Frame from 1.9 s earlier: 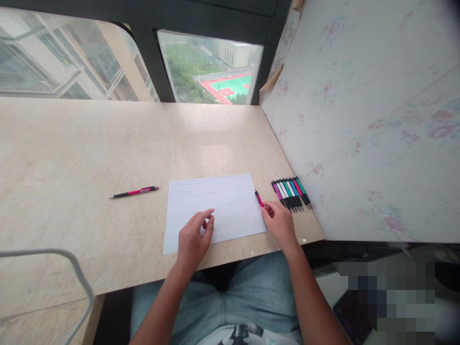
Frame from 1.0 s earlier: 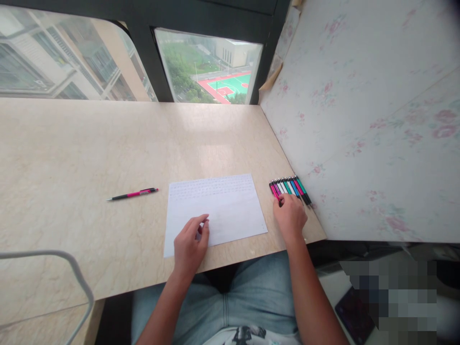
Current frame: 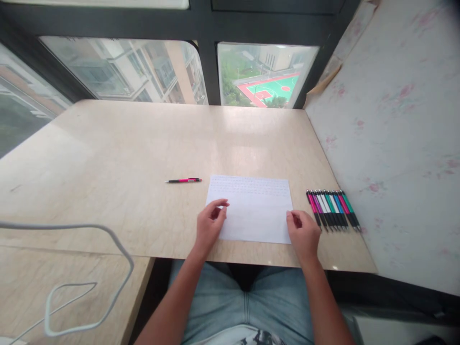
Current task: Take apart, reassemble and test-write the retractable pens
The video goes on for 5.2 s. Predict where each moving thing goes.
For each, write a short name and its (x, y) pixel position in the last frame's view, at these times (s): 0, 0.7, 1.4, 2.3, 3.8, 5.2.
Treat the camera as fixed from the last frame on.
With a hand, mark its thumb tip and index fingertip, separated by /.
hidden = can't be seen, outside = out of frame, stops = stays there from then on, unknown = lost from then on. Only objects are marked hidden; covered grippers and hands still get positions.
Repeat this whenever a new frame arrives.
pink retractable pen: (185, 180) (184, 180) (240, 211) (239, 216) (230, 217) (228, 212)
small metal pen tip: hidden hidden hidden hidden (266, 216) (251, 199)
left hand: (224, 208)/(227, 201) (181, 186)/(184, 183) (248, 214)/(245, 211) (251, 221)/(251, 220) (241, 218)/(241, 216) (238, 215)/(237, 211)
right hand: (292, 214)/(291, 217) (300, 212)/(297, 214) (272, 224)/(266, 224) (263, 225)/(263, 222) (269, 216)/(264, 214) (278, 224)/(273, 221)

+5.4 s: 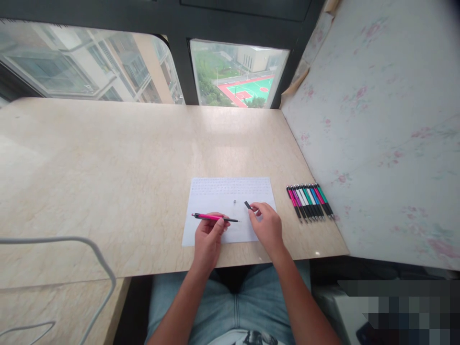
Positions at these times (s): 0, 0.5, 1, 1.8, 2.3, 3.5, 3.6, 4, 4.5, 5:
pink retractable pen: (211, 218) (214, 219) (219, 222) (218, 223) (219, 223) (216, 223) (217, 223) (213, 220) stops
black rubber pen grip: (249, 206) (237, 205) stops
black lower pen barrel tube: hidden hidden hidden hidden hidden (240, 220) (242, 221) (250, 223) (247, 205) (241, 206)
left hand: (223, 220)/(221, 216) (227, 223)/(225, 218) (228, 224)/(228, 221) (229, 224)/(228, 219) (229, 225)/(228, 220) (226, 223)/(226, 219) (226, 223)/(226, 219) (223, 220)/(222, 217) stops
right hand: (252, 211)/(249, 208) (242, 219)/(239, 231) (247, 218)/(246, 234) (246, 220)/(244, 230) (246, 223)/(243, 221) (248, 223)/(244, 219) (247, 223)/(243, 217) (255, 225)/(250, 222) (247, 208)/(244, 203) (245, 217)/(238, 217)

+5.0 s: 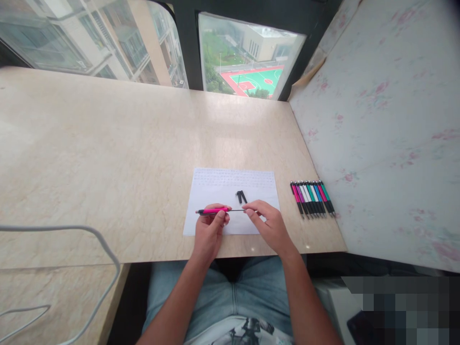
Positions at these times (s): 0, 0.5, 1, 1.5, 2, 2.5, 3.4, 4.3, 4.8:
pink retractable pen: (214, 211) (214, 211) (218, 212) (216, 210) (224, 212) (223, 213) (224, 214) (253, 203) (261, 198)
thin ink refill: (237, 210) (238, 210) (241, 215) (251, 198) stops
left hand: (224, 211)/(224, 207) (225, 211)/(225, 207) (229, 213)/(229, 209) (225, 211)/(225, 207) (234, 216)/(233, 213) (235, 216)/(233, 213) (235, 216)/(234, 213) (234, 218)/(234, 210) (232, 221)/(233, 220)
right hand: (250, 210)/(241, 209) (255, 200)/(250, 198) (251, 219)/(245, 220) (258, 206)/(256, 205) (242, 210)/(235, 212) (252, 210)/(248, 208) (251, 205)/(246, 206) (262, 211)/(260, 210) (267, 208)/(265, 209)

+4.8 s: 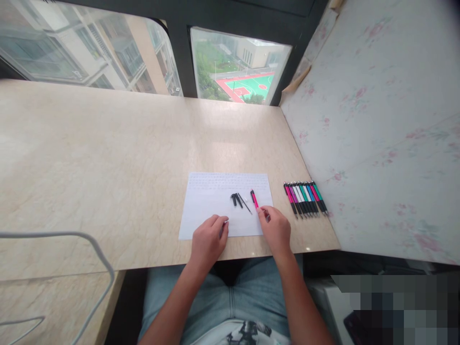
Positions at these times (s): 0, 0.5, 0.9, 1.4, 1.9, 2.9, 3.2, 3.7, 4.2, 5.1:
pink retractable pen: (255, 200) (254, 201) (254, 201) (254, 201) (254, 201) (254, 201) (254, 201) (255, 199) (216, 211) (218, 215)
left hand: (227, 224)/(229, 223) (222, 224)/(226, 221) (230, 225)/(233, 225) (233, 227)/(236, 227) (230, 226)/(234, 226) (224, 223)/(227, 225) (224, 223)/(228, 224) (224, 223)/(227, 221) (219, 214)/(220, 212) (220, 216)/(222, 212)
right hand: (261, 210)/(260, 211) (272, 211)/(268, 214) (273, 212)/(269, 214) (272, 210)/(267, 212) (263, 211)/(260, 212) (272, 214)/(268, 217) (265, 212)/(264, 209) (258, 210)/(258, 212) (251, 218)/(244, 213) (248, 214)/(244, 214)

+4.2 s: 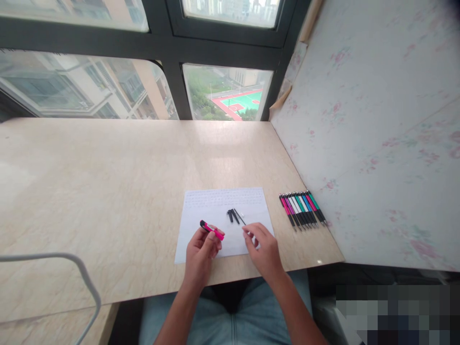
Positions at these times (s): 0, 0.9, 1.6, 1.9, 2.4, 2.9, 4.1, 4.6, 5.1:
thin ink refill: (241, 218) (241, 218) (241, 218) (241, 218) (244, 220) (250, 239) (235, 238) stops
right hand: (248, 234)/(241, 230) (245, 231)/(241, 231) (228, 245)/(222, 245) (235, 241)/(229, 241) (252, 226)/(250, 229) (262, 244)/(260, 243) (245, 235)/(241, 247) (249, 223)/(243, 219) (240, 218)/(237, 215)

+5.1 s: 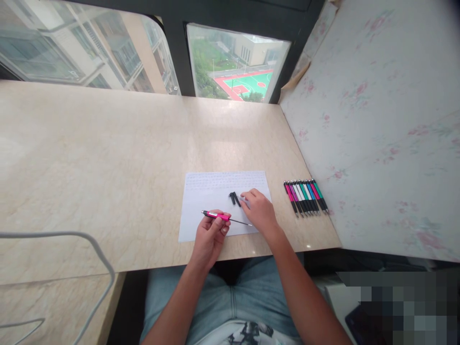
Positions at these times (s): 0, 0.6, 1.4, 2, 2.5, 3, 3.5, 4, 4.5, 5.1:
black lower pen barrel tube: (237, 199) (237, 199) (237, 199) (237, 199) (248, 199) (262, 224) (244, 221) stops
right hand: (243, 201)/(240, 199) (264, 222)/(260, 220) (253, 225)/(248, 223) (250, 210)/(248, 208) (253, 205)/(250, 205) (272, 227)/(270, 225) (251, 224)/(247, 222) (253, 220)/(249, 231) (249, 222)/(248, 225) (249, 220)/(250, 235)

